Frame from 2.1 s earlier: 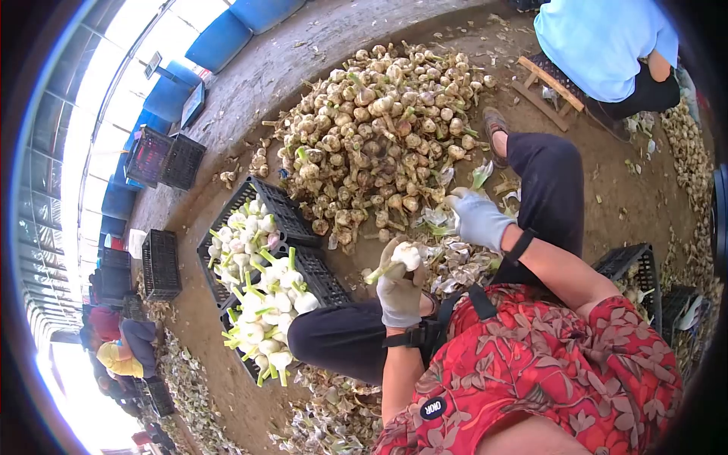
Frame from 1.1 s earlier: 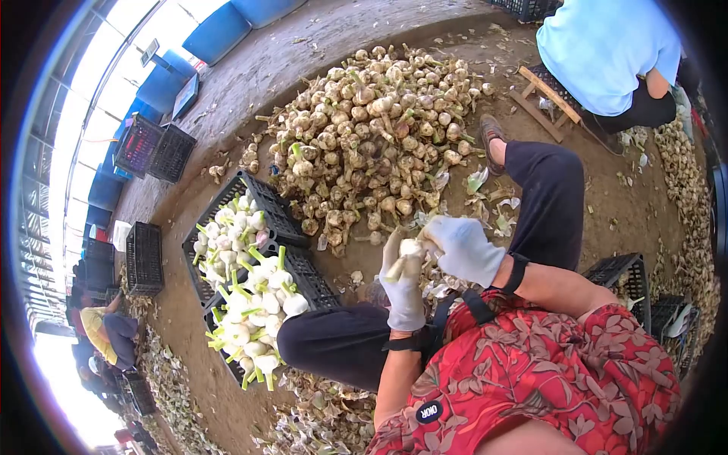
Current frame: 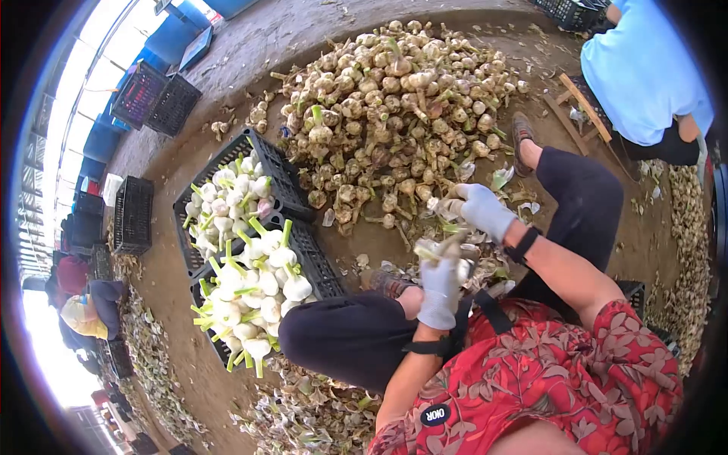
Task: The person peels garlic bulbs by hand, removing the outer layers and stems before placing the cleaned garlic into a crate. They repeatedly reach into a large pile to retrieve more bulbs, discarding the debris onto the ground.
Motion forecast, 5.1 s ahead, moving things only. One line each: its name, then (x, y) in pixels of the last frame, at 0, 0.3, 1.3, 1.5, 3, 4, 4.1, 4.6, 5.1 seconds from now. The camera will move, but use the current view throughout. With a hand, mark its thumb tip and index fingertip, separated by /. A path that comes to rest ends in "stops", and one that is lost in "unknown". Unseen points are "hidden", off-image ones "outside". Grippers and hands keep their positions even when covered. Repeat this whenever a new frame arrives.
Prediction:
garlic bulb: (455, 265) (438, 263) hidden hidden (452, 275) hidden hidden hidden hidden
garlic bulb: hidden hidden (447, 239) (461, 256) (452, 247) (468, 258) (465, 258) (471, 267) (246, 212)
left hand: (450, 246)/(457, 237) (433, 244)/(431, 233) (460, 246)/(442, 230) (474, 259)/(454, 240) (431, 242)/(450, 237) (459, 260)/(453, 242) (454, 256)/(451, 243) (466, 269)/(445, 231) (223, 212)/(232, 202)
right hand: (444, 213)/(443, 211) (387, 227)/(383, 224) (450, 236)/(450, 225) (457, 241)/(455, 236) (468, 245)/(458, 231) (482, 261)/(479, 240) (480, 259)/(482, 249) (486, 230)/(488, 226) (463, 154)/(458, 153)

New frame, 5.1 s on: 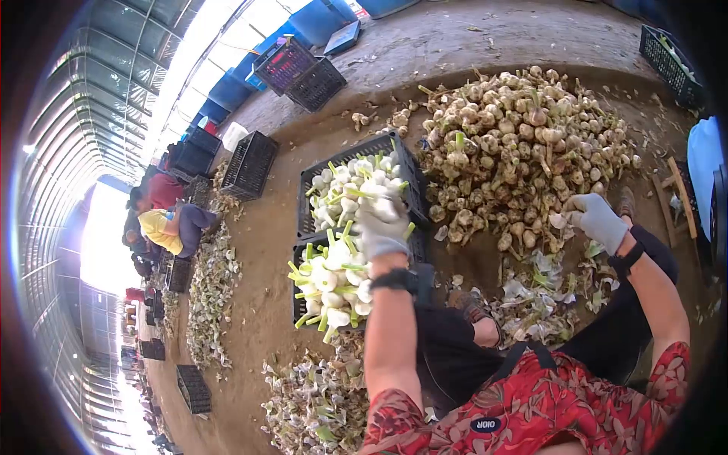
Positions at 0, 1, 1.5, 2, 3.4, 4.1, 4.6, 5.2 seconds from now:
garlic bulb: hidden hidden (542, 243) (550, 266) (538, 289) (538, 308) (538, 289) (520, 287)
left hand: (363, 197)/(373, 192) (509, 244)/(497, 242) (533, 235)/(537, 229) (557, 271)/(539, 246) (520, 266)/(539, 289) (529, 281)/(545, 292) (527, 273)/(537, 269) (511, 272)/(522, 255)
right hand: (570, 217)/(566, 214) (615, 178)/(612, 167) (551, 242)/(559, 233) (569, 255)/(557, 252) (595, 270)/(586, 268) (551, 285)/(547, 288) (556, 282)/(556, 278) (578, 280)/(579, 258)

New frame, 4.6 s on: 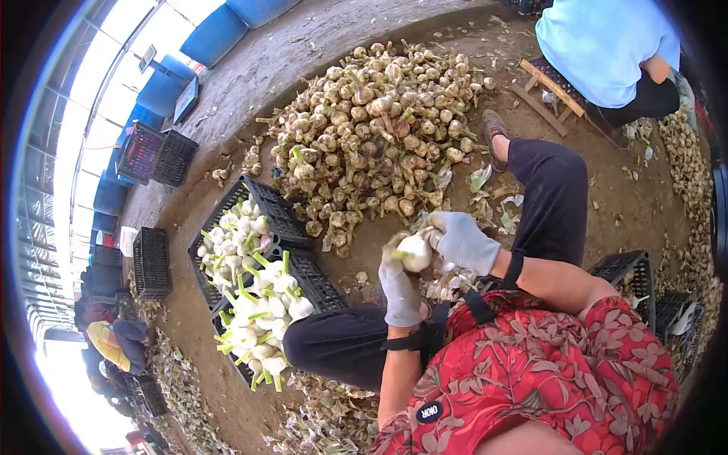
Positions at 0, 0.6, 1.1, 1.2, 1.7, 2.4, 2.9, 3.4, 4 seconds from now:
garlic bulb: (414, 253) (396, 259) (370, 265) (379, 259) (408, 246) (420, 264) (428, 269) (422, 274) (429, 274)
garlic bulb: hidden hidden hidden hidden (445, 185) (408, 236) (412, 242) stops
left hand: (391, 245)/(404, 234) (377, 252)/(383, 230) (353, 259)/(351, 250) (360, 251)/(357, 242) (393, 231)/(395, 226) (406, 239)/(400, 227) (419, 246)/(403, 235) (390, 247)/(419, 238) (397, 245)/(420, 239)
right hand: (428, 237)/(428, 233) (462, 220)/(453, 199) (443, 308)/(438, 303) (453, 257)/(452, 245) (444, 204)/(443, 200) (433, 221)/(432, 203) (421, 231)/(421, 233) (429, 228)/(425, 217) (429, 232)/(422, 223)

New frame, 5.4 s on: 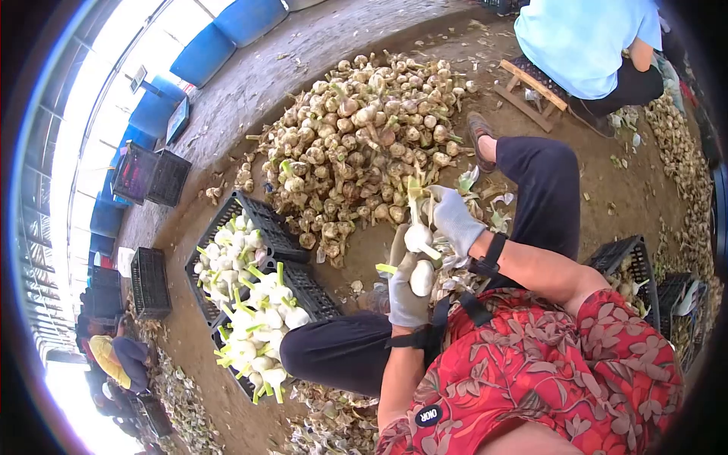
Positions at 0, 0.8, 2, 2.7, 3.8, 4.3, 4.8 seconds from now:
garlic bulb: (422, 278) (430, 277) (431, 276) (426, 273) (413, 271) (378, 263) hidden
garlic bulb: (417, 238) (412, 247) (415, 246) (416, 241) (409, 244) (368, 243) (246, 265)
left hand: (413, 254)/(410, 234) (427, 252)/(402, 236) (420, 249)/(396, 234) (412, 249)/(400, 233) (404, 262)/(395, 255) (372, 258)/(356, 250) (252, 260)/(247, 260)
right hand: (419, 201)/(417, 202) (442, 232)/(430, 221) (430, 243)/(429, 235) (425, 238)/(428, 230) (430, 239)/(413, 224) (390, 196)/(381, 191) (373, 231)/(371, 225)

